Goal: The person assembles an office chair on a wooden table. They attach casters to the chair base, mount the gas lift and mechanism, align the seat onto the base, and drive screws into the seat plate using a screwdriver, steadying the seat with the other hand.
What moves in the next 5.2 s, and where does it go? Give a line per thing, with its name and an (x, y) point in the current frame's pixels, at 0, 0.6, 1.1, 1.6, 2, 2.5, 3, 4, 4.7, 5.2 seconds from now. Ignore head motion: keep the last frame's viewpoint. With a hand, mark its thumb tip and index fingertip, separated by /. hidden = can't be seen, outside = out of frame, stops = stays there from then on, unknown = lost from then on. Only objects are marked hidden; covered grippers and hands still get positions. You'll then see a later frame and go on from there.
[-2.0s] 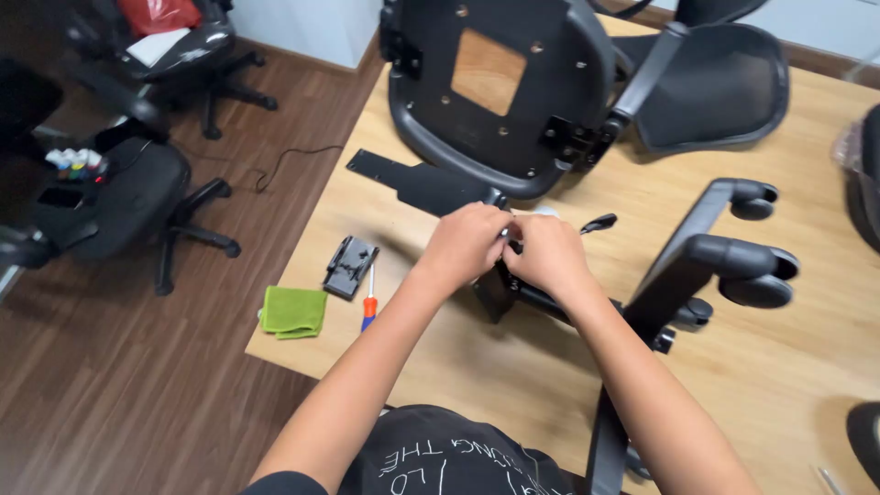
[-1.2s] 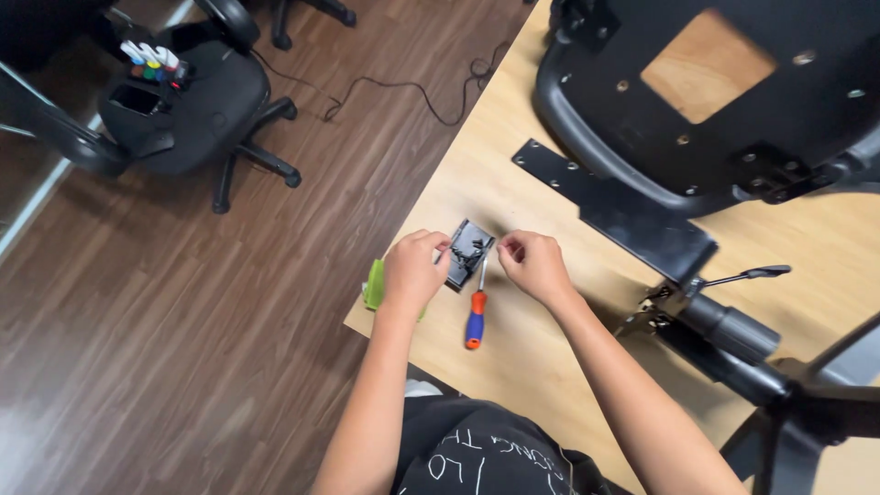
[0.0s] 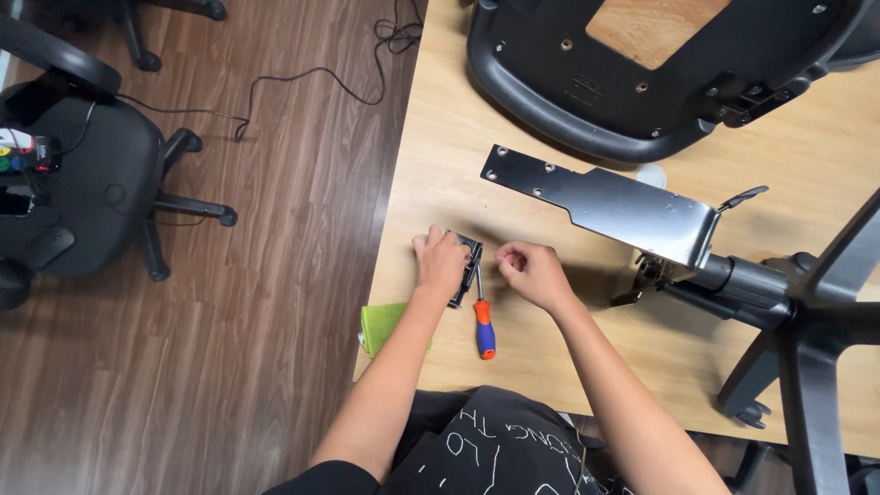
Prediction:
small silver screw: hidden hidden (475, 243) (617, 278) (777, 350) (870, 368) (850, 332) (815, 328) stops
left hand: (464, 261)/(466, 259) (464, 255)/(468, 253) (472, 242)/(472, 236) (595, 271)/(605, 255) (737, 333)/(756, 309) (831, 356)/(845, 344) (823, 321)/(833, 316) (780, 292)/(802, 298) (779, 292)/(799, 294) (777, 289)/(795, 293)
right hand: (502, 263)/(501, 260) (501, 264)/(501, 260) (504, 254)/(503, 250) (610, 281)/(613, 256) (734, 334)/(740, 318) (810, 345)/(805, 331) (809, 321)/(808, 312) (792, 318)/(794, 309) stops

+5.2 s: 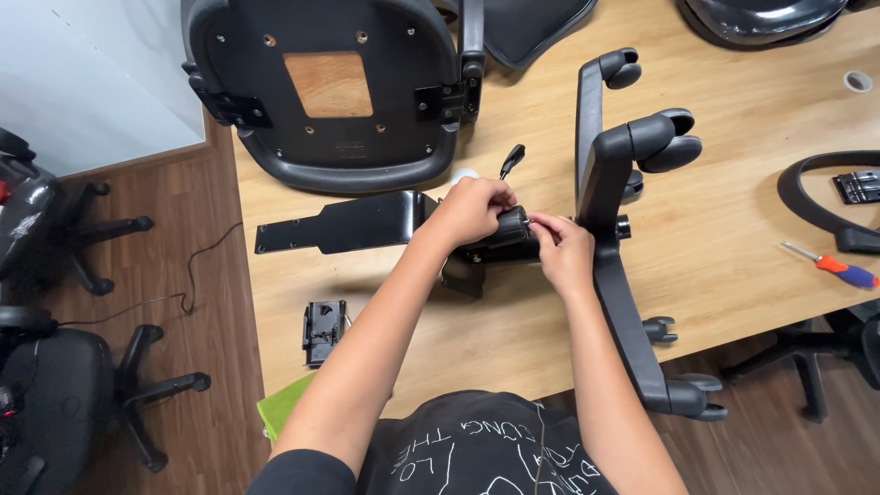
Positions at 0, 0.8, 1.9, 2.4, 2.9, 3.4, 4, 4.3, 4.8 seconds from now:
orange and blue screwdriver: (348, 326) (348, 326) (348, 326) (348, 326) (348, 326) (348, 326) (368, 353) (377, 348) (404, 293)
left hand: (497, 207)/(513, 203) (495, 206)/(510, 201) (491, 210)/(507, 202) (489, 209)/(506, 200) (484, 211)/(501, 202) (404, 229)/(406, 217) (289, 324)/(289, 325) (290, 323)/(289, 322) (345, 278)/(352, 264)
right hand: (533, 224)/(531, 214) (530, 222)/(533, 217) (526, 219)/(531, 218) (528, 223)/(530, 216) (535, 212)/(532, 205) (415, 240)/(418, 239) (355, 363)/(382, 350) (370, 361)/(390, 353) (403, 306)/(401, 299)

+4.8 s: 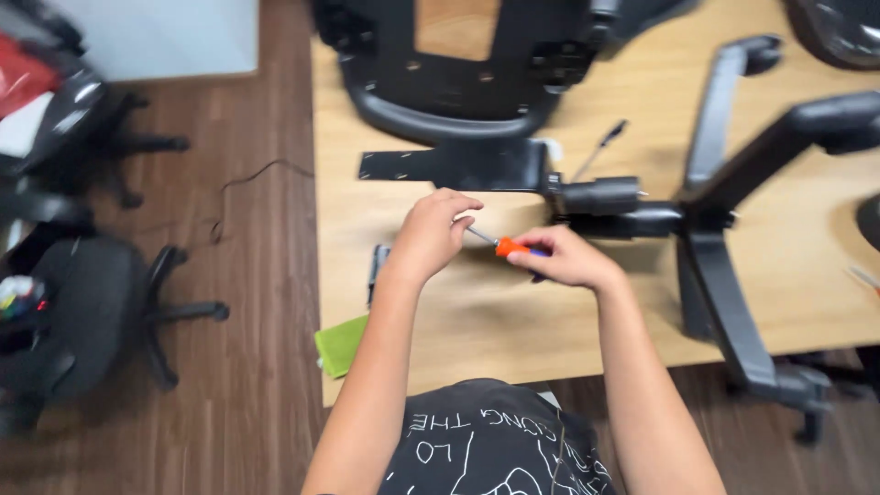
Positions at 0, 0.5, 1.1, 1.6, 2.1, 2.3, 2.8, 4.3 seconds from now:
orange and blue screwdriver: (509, 247) (710, 209) (731, 212) (723, 214) (723, 210) (722, 212) (717, 208) (654, 195)
left hand: (468, 219)/(478, 206) (652, 195)/(655, 184) (648, 219)/(645, 176) (654, 215)/(665, 171) (659, 204)/(668, 179) (664, 203)/(667, 184) (658, 194)/(668, 152) (682, 295)/(660, 250)
right hand: (512, 259)/(505, 253) (749, 197)/(760, 186) (778, 199)/(800, 208) (769, 203)/(792, 213) (763, 196)/(779, 208) (758, 204)/(767, 208) (741, 220)/(750, 164) (681, 209)/(687, 166)

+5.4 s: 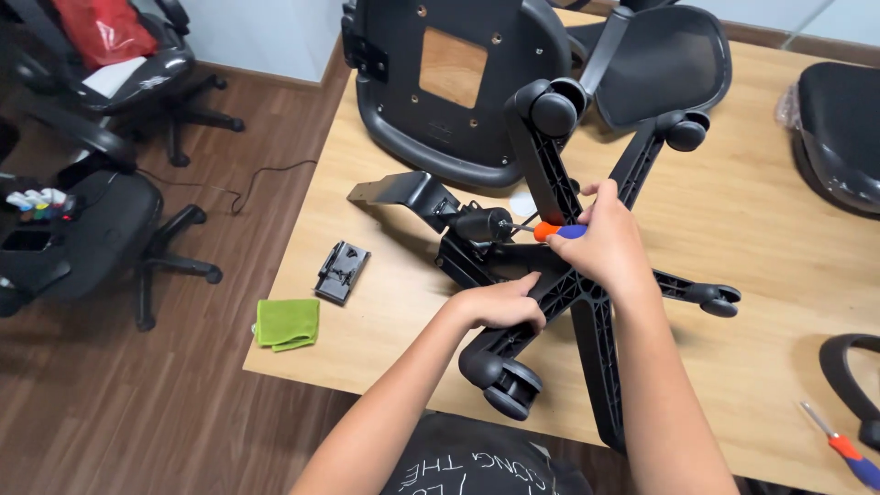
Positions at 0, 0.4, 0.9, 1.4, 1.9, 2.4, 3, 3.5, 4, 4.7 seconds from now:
orange and blue screwdriver: (546, 232) (545, 220) (557, 201) (551, 211) (560, 205) (565, 209) (560, 209) stops
black chair base with mechanism: (577, 279) (580, 278) (586, 266) (578, 258) stops
left hand: (542, 325)/(533, 274) (533, 310)/(540, 286) (541, 263)/(542, 268) (517, 238)/(525, 205) (559, 224)/(568, 197) (555, 231)/(567, 209) (551, 231)/(562, 211) (547, 229)/(563, 208) (550, 225)/(562, 206) (542, 229)/(560, 214)
right hand: (549, 239)/(588, 194) (547, 231)/(571, 203) (572, 205)/(580, 174) (555, 212)/(593, 208) (566, 213)/(597, 189) (573, 211)/(600, 186) (583, 218)/(588, 188) (581, 215)/(589, 182) (576, 209)/(599, 185) (584, 218)/(588, 190)

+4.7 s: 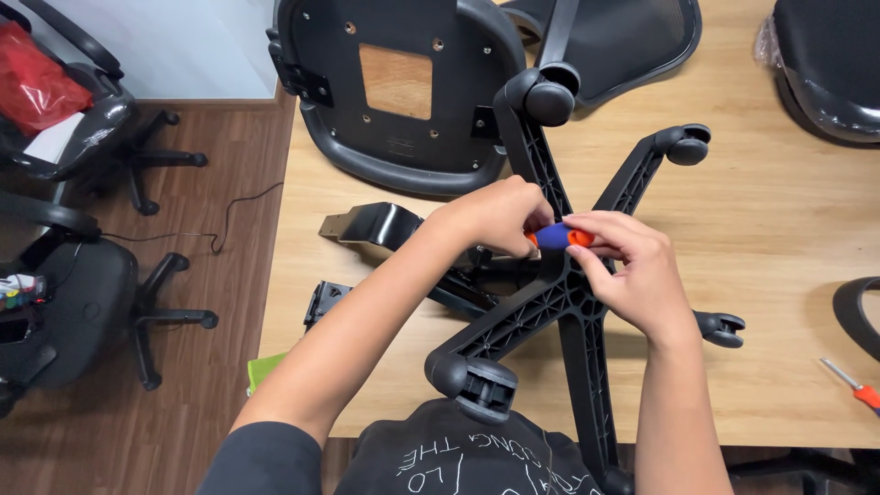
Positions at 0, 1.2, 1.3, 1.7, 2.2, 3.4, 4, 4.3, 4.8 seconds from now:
left hand: (529, 255)/(546, 233) (538, 258)/(546, 231) (538, 264)/(536, 226) (537, 266)/(545, 234) (537, 267)/(546, 233) (533, 260)/(536, 232) (533, 260)/(542, 229) (537, 259)/(548, 232) (478, 270)/(483, 217)
right hand: (570, 249)/(569, 218) (569, 237)/(588, 220) (565, 237)/(587, 233) (566, 239)/(584, 215) (565, 239)/(582, 213) (557, 239)/(571, 211) (574, 246)/(575, 218) (566, 270)/(548, 230) (570, 244)/(549, 220)

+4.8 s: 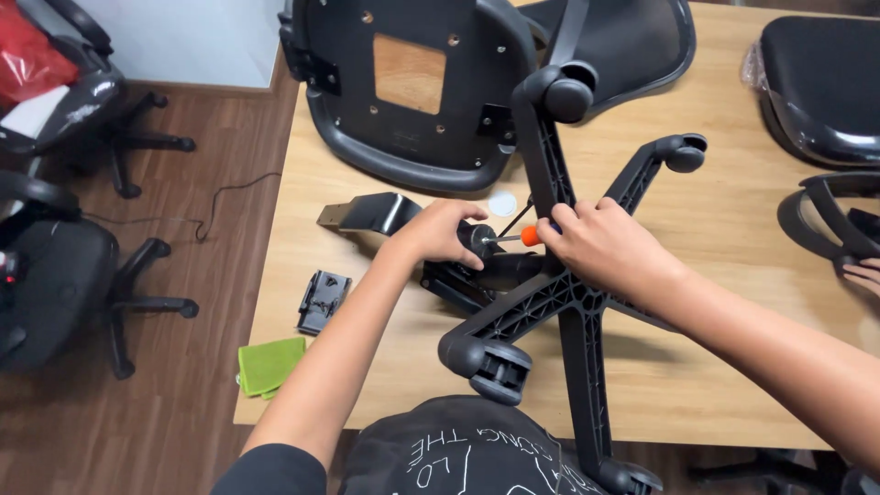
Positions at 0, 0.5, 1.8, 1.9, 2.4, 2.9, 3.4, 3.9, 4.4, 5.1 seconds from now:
left hand: (477, 268)/(484, 217) (487, 266)/(487, 224) (499, 266)/(498, 216) (513, 257)/(506, 225) (537, 246)/(539, 220) (535, 249)/(535, 226) (488, 264)/(506, 220) (464, 264)/(485, 229) (465, 264)/(486, 228) (482, 258)/(495, 213)
right hand: (571, 245)/(552, 220) (535, 246)/(556, 239) (522, 242)/(544, 216) (541, 248)/(545, 217) (545, 240)/(553, 212) (550, 242)/(561, 232) (553, 244)/(562, 232) (532, 237)/(556, 236) (541, 247)/(552, 230) (536, 231)/(552, 232)

